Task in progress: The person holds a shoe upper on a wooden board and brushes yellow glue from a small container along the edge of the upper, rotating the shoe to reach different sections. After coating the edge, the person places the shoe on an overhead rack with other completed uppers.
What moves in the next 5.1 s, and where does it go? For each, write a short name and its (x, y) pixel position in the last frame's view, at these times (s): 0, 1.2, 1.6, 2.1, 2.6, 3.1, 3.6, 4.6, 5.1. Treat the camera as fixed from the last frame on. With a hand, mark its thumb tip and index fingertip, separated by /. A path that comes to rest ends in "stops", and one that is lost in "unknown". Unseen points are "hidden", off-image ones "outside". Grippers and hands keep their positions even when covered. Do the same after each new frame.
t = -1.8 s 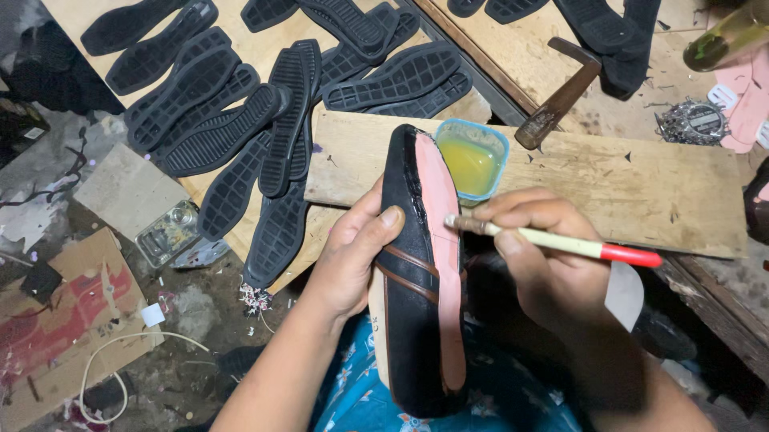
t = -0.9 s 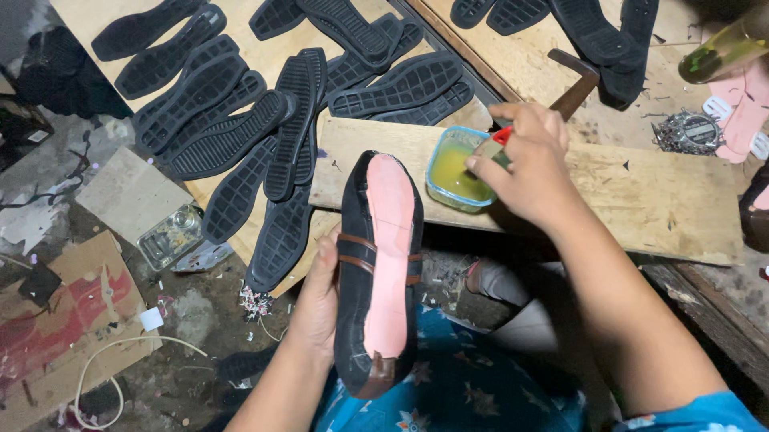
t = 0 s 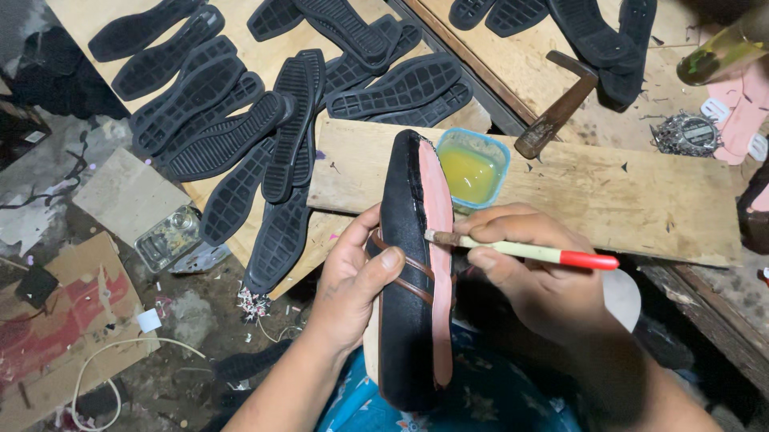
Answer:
black shoe upper with pink insole on a last: (416, 269) (416, 265) (412, 258) (415, 261) (406, 245) (410, 251) (401, 248) (408, 255) (409, 253)
glue brush with cream and red handle: (523, 250) (525, 266) (525, 277) (536, 234) (516, 295) (520, 283) (539, 215) (510, 226) (518, 245)
left hand: (396, 253)/(400, 208) (399, 252)/(401, 204) (394, 250)/(392, 199) (394, 254)/(398, 201) (391, 238)/(381, 184) (393, 237)/(388, 191) (381, 235)/(376, 192) (390, 240)/(393, 195) (393, 239)/(392, 193)
right hand: (482, 257)/(484, 238) (479, 268)/(484, 252) (478, 279)/(481, 264) (497, 241)/(493, 229) (474, 291)/(481, 270) (475, 274)/(480, 259) (498, 213)/(499, 208) (484, 247)/(476, 235) (477, 257)/(477, 240)

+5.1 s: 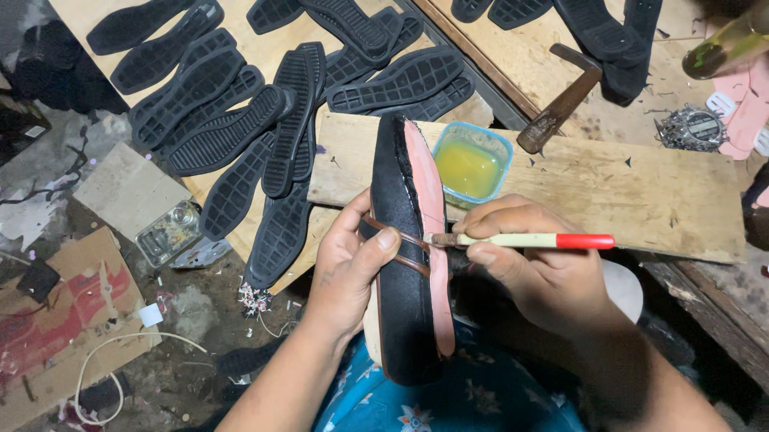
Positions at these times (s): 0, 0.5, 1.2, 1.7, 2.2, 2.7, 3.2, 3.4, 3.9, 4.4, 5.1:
black shoe upper with pink insole on a last: (410, 248) (404, 242) (401, 239) (401, 238) (403, 239) (399, 237) (390, 229) (388, 225) (383, 228) (359, 238) (369, 216)
glue brush with cream and red handle: (520, 240) (510, 263) (532, 243) (527, 257) (518, 271) (502, 305) (492, 309) (490, 307) (534, 286) (498, 145) (550, 196)
left hand: (394, 234)/(393, 188) (388, 222)/(386, 185) (380, 223)/(379, 185) (382, 220)/(379, 181) (392, 229)/(382, 181) (386, 223)/(379, 179) (386, 224)/(365, 175) (385, 225)/(360, 174) (369, 220)/(355, 185) (316, 238)/(344, 198) (358, 223)/(339, 177)
right hand: (479, 252)/(478, 235) (469, 274)/(472, 254) (488, 250)/(490, 235) (480, 262)/(480, 247) (474, 283)/(476, 266) (458, 300)/(468, 275) (451, 308)/(461, 283) (449, 305)/(461, 278) (483, 285)/(488, 275) (473, 164)/(492, 154) (527, 199)/(516, 186)

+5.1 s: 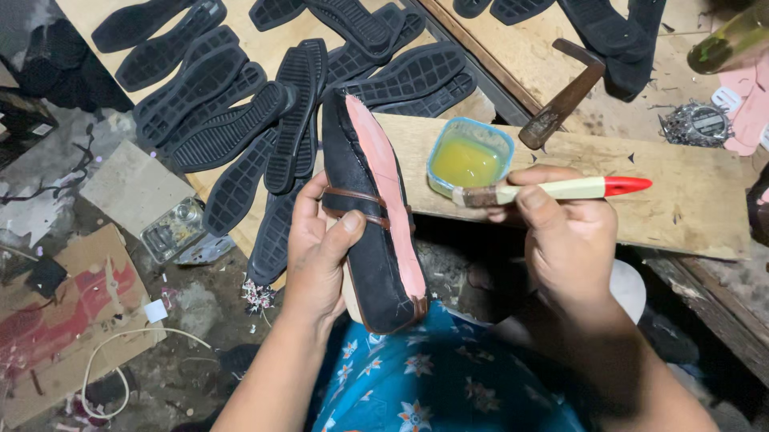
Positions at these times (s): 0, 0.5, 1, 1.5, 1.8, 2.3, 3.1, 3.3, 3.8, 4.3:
black shoe upper with pink insole on a last: (370, 211) (387, 208) (393, 209) (387, 207) (383, 206) (386, 210) (384, 211) (384, 212) (386, 218) (388, 219)
glue brush with cream and red handle: (552, 191) (523, 275) (507, 265) (507, 280) (508, 288) (515, 278) (508, 291) (510, 294) (523, 286) (509, 285)
left hand: (359, 218)/(340, 172) (380, 219)/(354, 164) (391, 222)/(363, 164) (382, 215)/(357, 165) (376, 208)/(355, 165) (373, 207)/(359, 170) (367, 203)/(358, 174) (366, 200)/(359, 174) (366, 201)/(368, 181) (365, 199)/(372, 186)
right hand: (528, 194)/(517, 181) (476, 279)/(478, 267) (463, 274)/(467, 251) (464, 286)/(468, 262) (465, 294)/(468, 268) (473, 284)/(474, 261) (465, 292)/(467, 270) (466, 293)/(467, 272) (478, 286)/(478, 271) (470, 284)/(466, 269)

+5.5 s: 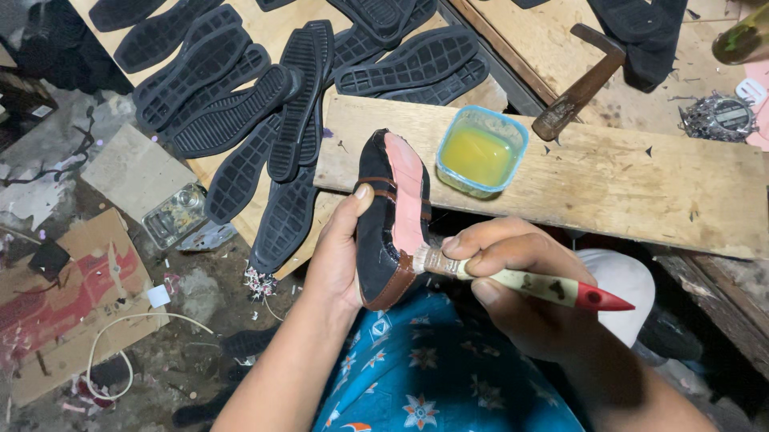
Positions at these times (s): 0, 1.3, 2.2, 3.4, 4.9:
black shoe upper with pink insole on a last: (393, 218) (324, 224) (324, 219) (407, 221) (403, 218)
glue brush with cream and red handle: (524, 282) (488, 236) (534, 135) (547, 227) (544, 235)
left hand: (366, 189)/(394, 156) (246, 219)/(329, 194) (269, 231)/(315, 188) (404, 265)/(420, 197) (405, 265)/(407, 197)
right hand: (483, 281)/(481, 269) (460, 242)/(455, 210) (516, 144)/(524, 134) (530, 228)/(530, 206) (514, 228)/(525, 207)

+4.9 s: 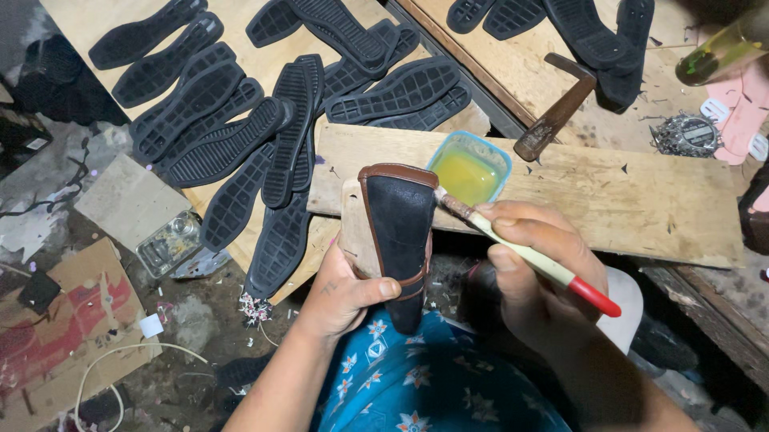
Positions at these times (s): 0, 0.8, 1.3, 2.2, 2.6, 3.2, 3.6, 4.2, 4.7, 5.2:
glue brush with cream and red handle: (527, 253) (516, 252) (501, 253) (501, 240) (495, 239) (480, 247) (487, 238) (475, 253) (490, 232) (480, 245)
left hand: (397, 286)/(398, 219) (394, 283)/(400, 215) (391, 278)/(396, 216) (384, 269)/(395, 213) (378, 263)/(394, 212) (372, 255)/(394, 210) (369, 250)/(393, 211) stops
right hand: (499, 247)/(507, 226) (487, 245)/(501, 224) (473, 248)/(489, 226) (474, 234)/(490, 212) (468, 238)/(484, 216) (456, 247)/(472, 226) (463, 236)/(477, 215) (452, 251)/(463, 229) (468, 228)/(479, 207) (457, 245)/(469, 223)

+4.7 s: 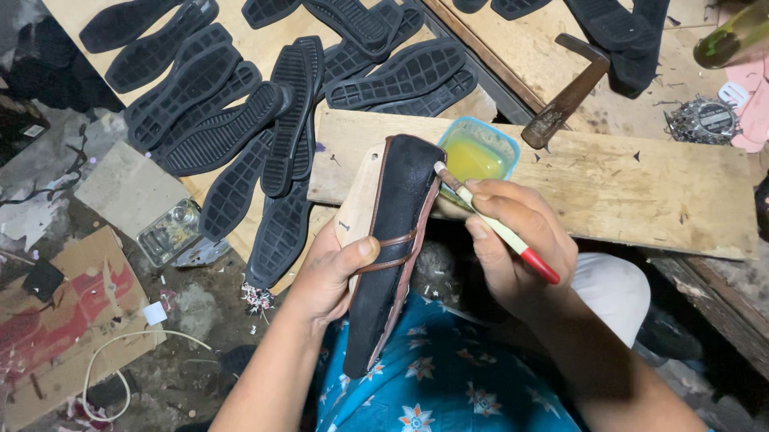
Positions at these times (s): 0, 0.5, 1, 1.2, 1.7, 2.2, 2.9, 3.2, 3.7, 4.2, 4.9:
black shoe upper with pink insole on a last: (389, 244) (388, 242) (388, 240) (385, 239) (386, 239) (379, 251) (377, 210) (388, 211) (395, 211) (395, 217) (374, 242)
glue brush with cream and red handle: (496, 223) (486, 237) (472, 250) (473, 256) (475, 260) (526, 207) (479, 291) (477, 290) (487, 340) (494, 351) (549, 177)
left hand: (372, 245)/(399, 204) (371, 239)/(399, 203) (369, 233)/(397, 201) (366, 231)/(394, 199) (367, 232)/(395, 203) (350, 221)/(384, 220) (340, 162)/(392, 144) (355, 157)/(403, 128) (361, 158)/(412, 115) (366, 165)/(417, 125) (340, 192)/(410, 212)
right hand: (473, 219)/(486, 198) (462, 236)/(474, 214) (451, 255)/(461, 230) (453, 262)/(458, 236) (456, 268)/(455, 244) (507, 213)/(506, 193) (453, 305)/(450, 278) (455, 305)/(444, 282) (476, 352)/(461, 340) (468, 371)/(459, 354) (542, 186)/(558, 157)

